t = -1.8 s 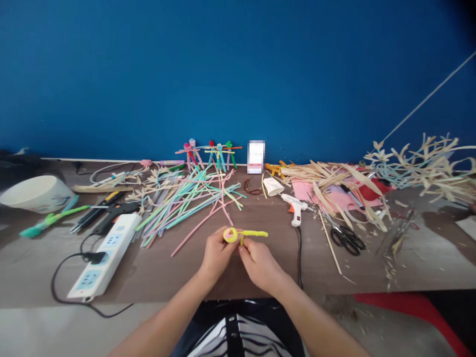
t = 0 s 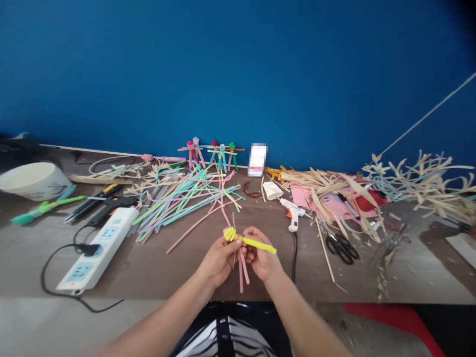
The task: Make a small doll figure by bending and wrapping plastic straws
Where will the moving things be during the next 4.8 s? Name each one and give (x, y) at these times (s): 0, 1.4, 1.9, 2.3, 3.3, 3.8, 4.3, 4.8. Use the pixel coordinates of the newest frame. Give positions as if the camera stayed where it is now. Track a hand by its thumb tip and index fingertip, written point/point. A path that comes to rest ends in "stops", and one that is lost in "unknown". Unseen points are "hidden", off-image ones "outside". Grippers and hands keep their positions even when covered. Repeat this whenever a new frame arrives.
left hand: (245, 239)/(244, 242) (240, 237)/(236, 237) (241, 242)/(238, 242) (238, 249)/(239, 250) (240, 243)/(241, 244) (239, 236)/(237, 234) (242, 242)/(240, 238) (237, 243)/(238, 246)
right hand: (244, 235)/(246, 237) (249, 245)/(242, 241) (246, 245)/(244, 245) (246, 245)/(248, 248) (244, 244)/(250, 245) (242, 240)/(242, 237) (246, 240)/(245, 242) (245, 244)/(246, 244)

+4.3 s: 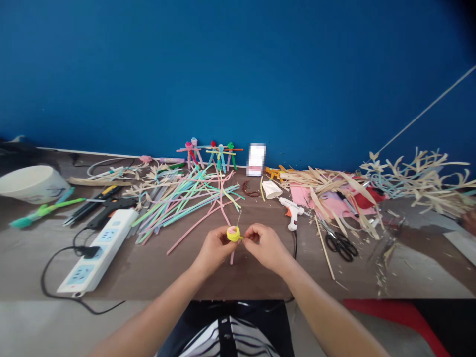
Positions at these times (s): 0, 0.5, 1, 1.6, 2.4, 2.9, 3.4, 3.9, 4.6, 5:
pale yellow straw: (262, 188) (262, 188) (262, 188) (262, 188) (262, 188) (262, 188) (262, 185) (262, 199) (263, 208) (263, 208)
left hand: (242, 242)/(241, 238) (237, 243)/(238, 245) (242, 240)/(239, 238) (243, 241)/(241, 241) (240, 230)/(243, 233) (238, 241)/(235, 238) (237, 240)/(233, 237) (240, 236)/(234, 232) (243, 243)/(237, 238) (245, 240)/(239, 235)
right hand: (246, 240)/(245, 242) (245, 244)/(246, 243) (245, 238)/(248, 239) (244, 243)/(248, 243) (242, 240)/(246, 238) (251, 225)/(250, 228) (261, 203)/(262, 201) (258, 219)/(260, 222) (297, 225)/(302, 222) (295, 219)/(296, 222)

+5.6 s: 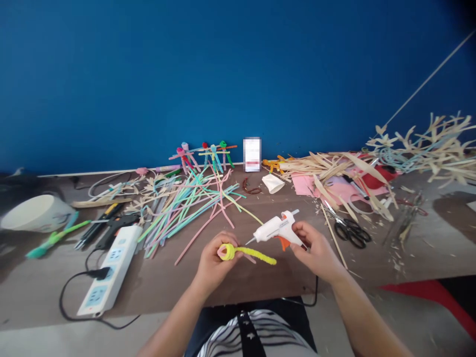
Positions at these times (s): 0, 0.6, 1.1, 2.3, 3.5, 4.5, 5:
pink and yellow straw doll: (227, 252) (228, 254) (219, 243) (226, 243) (227, 247) (215, 243) (224, 244)
pale yellow straw: (248, 211) (248, 211) (248, 211) (247, 247) (245, 256) (239, 255) (245, 255)
white hot glue gun: (277, 229) (276, 230) (298, 194) (296, 201) stops
left hand: (241, 252)/(237, 249) (240, 255)/(237, 253) (232, 244)/(225, 240) (241, 250)/(236, 245) (243, 254)/(236, 251) (232, 240)/(224, 240) (233, 241)/(228, 241)
right hand: (292, 244)/(289, 234) (294, 248)/(289, 238) (299, 202)/(302, 202) (255, 237)/(246, 245) (254, 243)/(246, 251) (240, 249)/(234, 247) (240, 256)/(232, 248)

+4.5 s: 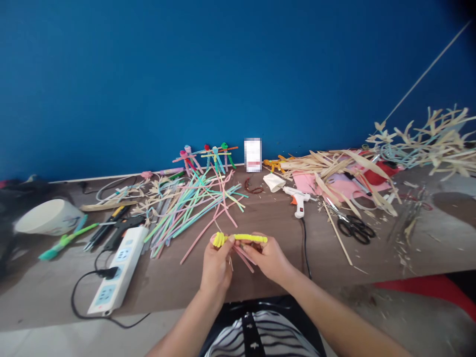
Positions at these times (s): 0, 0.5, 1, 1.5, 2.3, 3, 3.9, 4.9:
pink and yellow straw doll: (219, 240) (227, 242) (229, 247) (228, 253) (230, 239) (230, 239) (232, 244) (238, 240)
pale yellow straw: (242, 248) (248, 249) (254, 238) (273, 267) (272, 273) (271, 279) (279, 264) (254, 248)
left hand: (235, 237)/(227, 237) (236, 239)/(231, 239) (242, 252)/(232, 252) (239, 253)/(236, 254) (242, 239)/(237, 239) (244, 241)/(240, 236) (246, 247)/(242, 244) (246, 248)/(245, 246)
right hand: (243, 246)/(237, 244) (244, 253)/(235, 245) (245, 243)/(245, 247) (242, 244)/(247, 244) (243, 246)/(243, 255) (245, 245)/(250, 255) (248, 239)/(255, 242) (254, 245)/(255, 251)

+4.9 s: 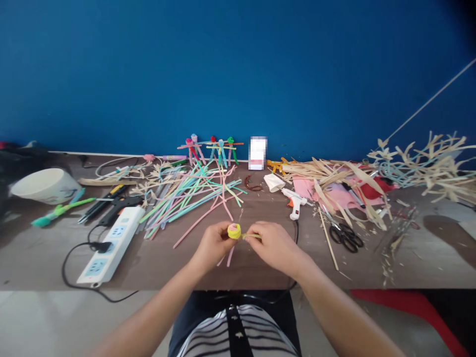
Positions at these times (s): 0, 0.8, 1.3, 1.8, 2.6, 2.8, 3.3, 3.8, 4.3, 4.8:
pale yellow straw: (254, 236) (257, 258) hidden hidden hidden hidden hidden hidden (255, 230) hidden
left hand: (241, 239)/(240, 238) (239, 232)/(234, 228) (241, 232)/(238, 231) (241, 230)/(241, 236) (243, 234)/(241, 235) (244, 240)/(241, 228) (244, 233)/(243, 233) (240, 232)/(241, 230) (242, 238)/(244, 238) (240, 236)/(239, 237)
right hand: (250, 237)/(250, 243) (240, 232)/(245, 235) (242, 228)/(243, 243) (244, 235)/(242, 240) (245, 233)/(244, 240) (246, 232)/(244, 238) (248, 231)/(246, 239) (246, 241)/(243, 241) (249, 232)/(247, 235) (243, 232)/(245, 231)

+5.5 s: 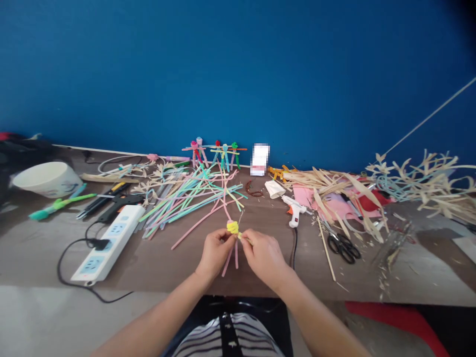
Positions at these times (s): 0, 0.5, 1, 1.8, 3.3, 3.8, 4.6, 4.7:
pink and yellow straw doll: (233, 228) (235, 231) (225, 225) (237, 229) (237, 228) (242, 222) (237, 226) (238, 227)
left hand: (237, 235)/(237, 239) (240, 239)/(241, 238) (233, 231)/(230, 236) (239, 237)/(240, 241) (239, 246)/(241, 233) (240, 241)/(244, 226) (235, 231)/(233, 238) (236, 231)/(234, 239)
right hand: (245, 239)/(242, 242) (242, 234)/(245, 236) (234, 241)/(231, 246) (246, 231)/(244, 236) (240, 237)/(238, 238) (241, 232)/(240, 231) (254, 228)/(248, 214) (249, 235)/(243, 211)

